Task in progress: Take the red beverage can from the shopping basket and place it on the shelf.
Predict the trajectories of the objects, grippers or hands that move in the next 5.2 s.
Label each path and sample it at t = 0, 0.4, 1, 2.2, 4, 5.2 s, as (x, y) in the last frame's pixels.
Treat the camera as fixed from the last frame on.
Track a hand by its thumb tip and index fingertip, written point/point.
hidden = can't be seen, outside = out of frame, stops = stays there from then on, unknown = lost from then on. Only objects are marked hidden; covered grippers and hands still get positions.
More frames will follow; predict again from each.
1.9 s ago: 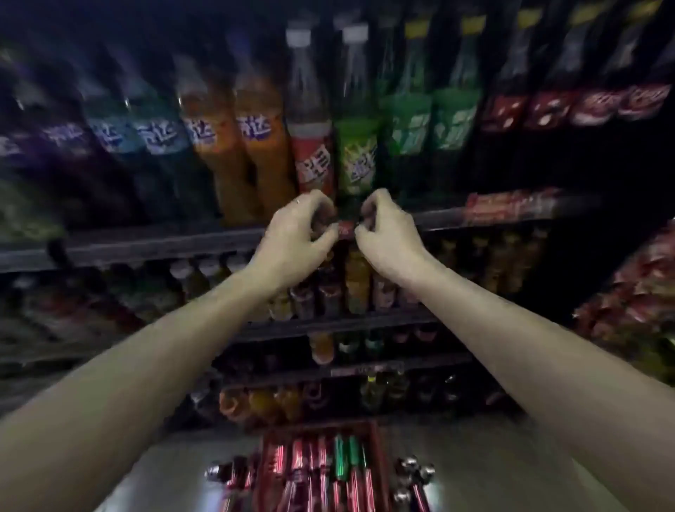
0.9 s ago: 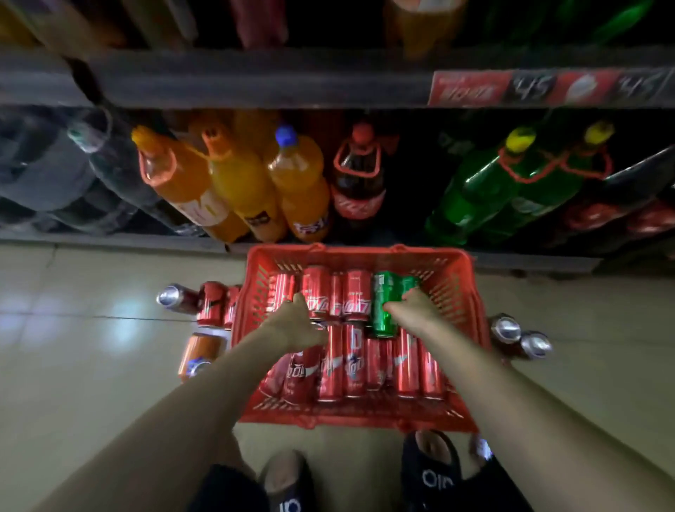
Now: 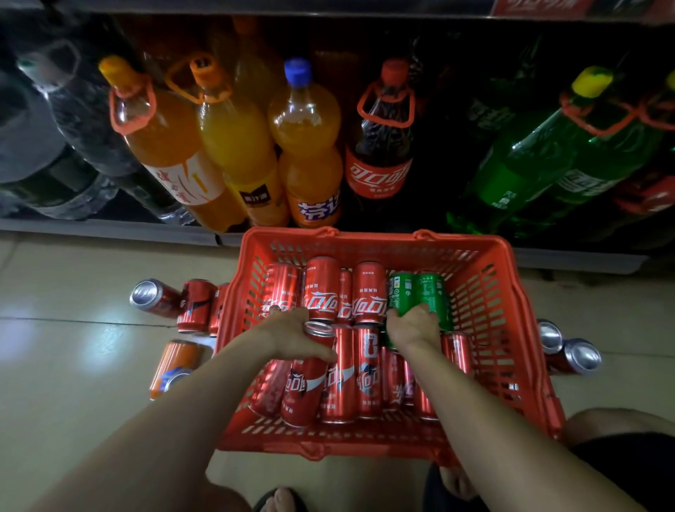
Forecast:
green soda can: (401, 306) (400, 324) (364, 357) (356, 320) hidden hidden
pair of red cola cans: (304, 375) (305, 378) (310, 378) (324, 348) hidden hidden
left hand: (335, 356)/(312, 322) (334, 368)/(298, 313) (337, 359)/(284, 322) (350, 316)/(327, 291) unknown
right hand: (394, 307)/(417, 313) (393, 318)/(408, 324) (350, 355)/(351, 351) (344, 288)/(326, 291) unknown

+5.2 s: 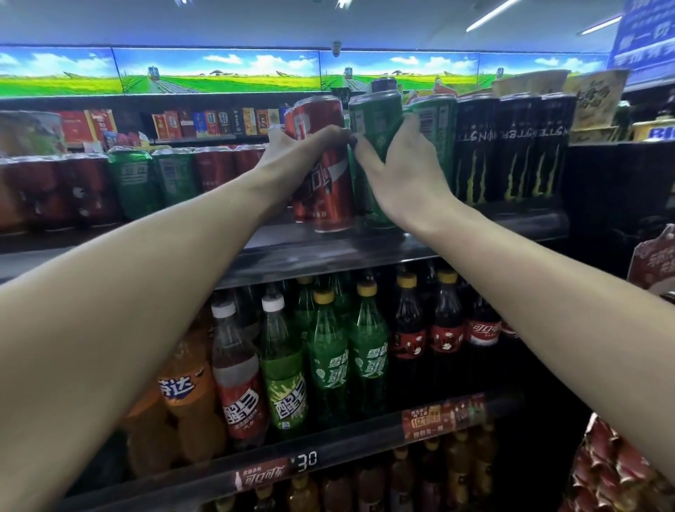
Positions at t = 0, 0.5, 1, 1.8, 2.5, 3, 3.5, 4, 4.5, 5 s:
pair of red cola cans: (322, 164) (325, 165) (323, 165) (315, 163) (302, 162) (301, 162) (298, 164) hidden hidden hidden
left hand: (353, 134)/(309, 139) (358, 139)/(305, 138) (348, 173)/(284, 148) (326, 175)/(267, 161) (288, 189)/(275, 156) (286, 198)/(297, 175) (292, 188)/(291, 167) (191, 345)/(180, 344) outside outside
right hand: (354, 134)/(391, 126) (368, 178)/(395, 117) (354, 188)/(358, 160) (312, 200)/(322, 185) (309, 203)/(310, 203) (309, 206)/(315, 209) (303, 173)/(306, 179) (211, 318)/(202, 307) outside outside

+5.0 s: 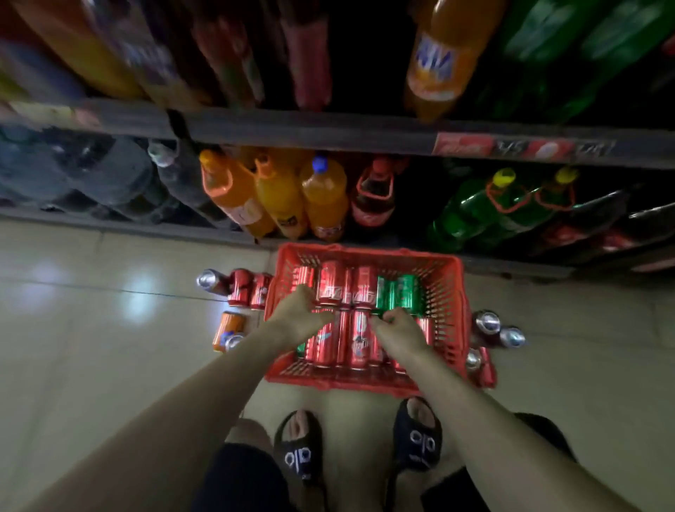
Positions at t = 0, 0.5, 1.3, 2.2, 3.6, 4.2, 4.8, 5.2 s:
bunch of four red cola cans: (343, 338) (339, 340) (335, 340) (339, 341) (348, 345) (451, 315) hidden hidden
left hand: (339, 320)/(315, 304) (336, 334)/(328, 320) (342, 336)/(332, 320) (346, 336)/(341, 322) (349, 337)/(343, 312) (410, 299)/(377, 194) unknown
right hand: (373, 318)/(378, 331) (352, 321)/(365, 323) (344, 324)/(352, 328) (347, 314)/(337, 320) (343, 328)/(351, 314) (394, 277)/(423, 204) unknown

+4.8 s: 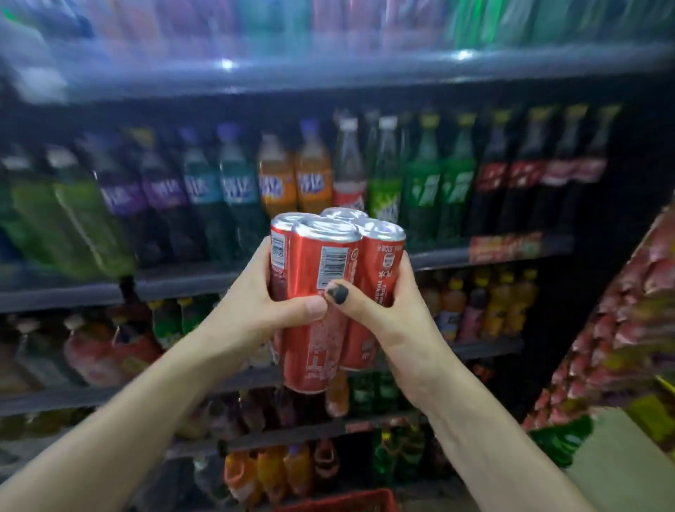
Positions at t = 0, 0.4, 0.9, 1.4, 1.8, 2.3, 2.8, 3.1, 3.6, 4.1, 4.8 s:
bunch of four red cola cans: (333, 299) (393, 37) outside outside outside outside outside outside outside outside outside
left hand: (336, 309)/(317, 236) outside outside outside outside outside outside outside outside (395, 23)/outside (413, 11)/outside
right hand: (316, 296)/(337, 240) (387, 3)/outside outside outside outside outside outside outside outside outside (446, 5)/outside

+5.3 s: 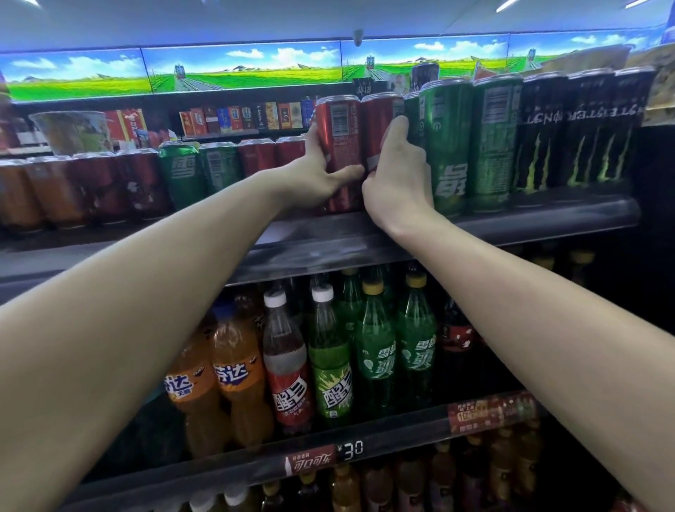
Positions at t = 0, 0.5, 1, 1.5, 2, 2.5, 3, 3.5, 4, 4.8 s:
left hand: (360, 169)/(316, 128) (339, 145)/(343, 139) (348, 142)/(317, 150) (361, 133)/(298, 141) (276, 212)/(264, 204) outside outside outside outside outside
right hand: (380, 171)/(389, 139) (379, 167)/(389, 139) (382, 169)/(392, 133) (382, 173)/(389, 141) (338, 236)/(337, 223) outside outside outside outside outside

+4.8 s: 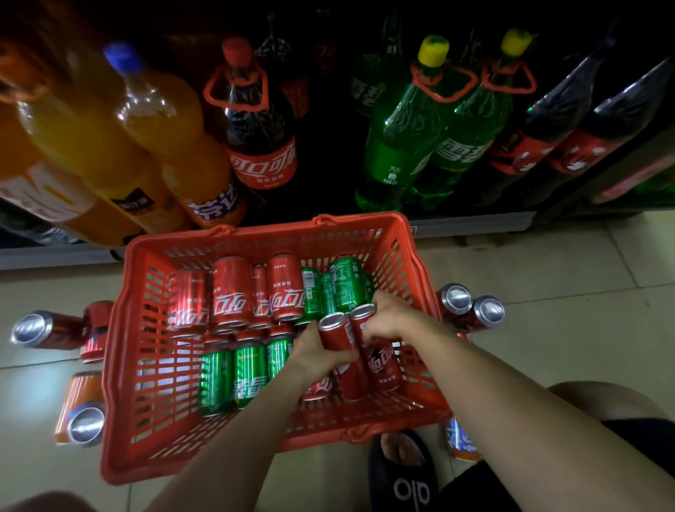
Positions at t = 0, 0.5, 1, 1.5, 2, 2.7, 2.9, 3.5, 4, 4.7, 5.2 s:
red cola can: (344, 357) (310, 306) hidden hidden hidden hidden hidden hidden hidden hidden hidden
red cola can: (377, 347) (361, 295) hidden hidden hidden hidden hidden hidden hidden hidden hidden
left hand: (359, 360)/(336, 332) (333, 308)/(320, 265) unknown
right hand: (360, 345)/(370, 309) (349, 286)/(340, 263) unknown

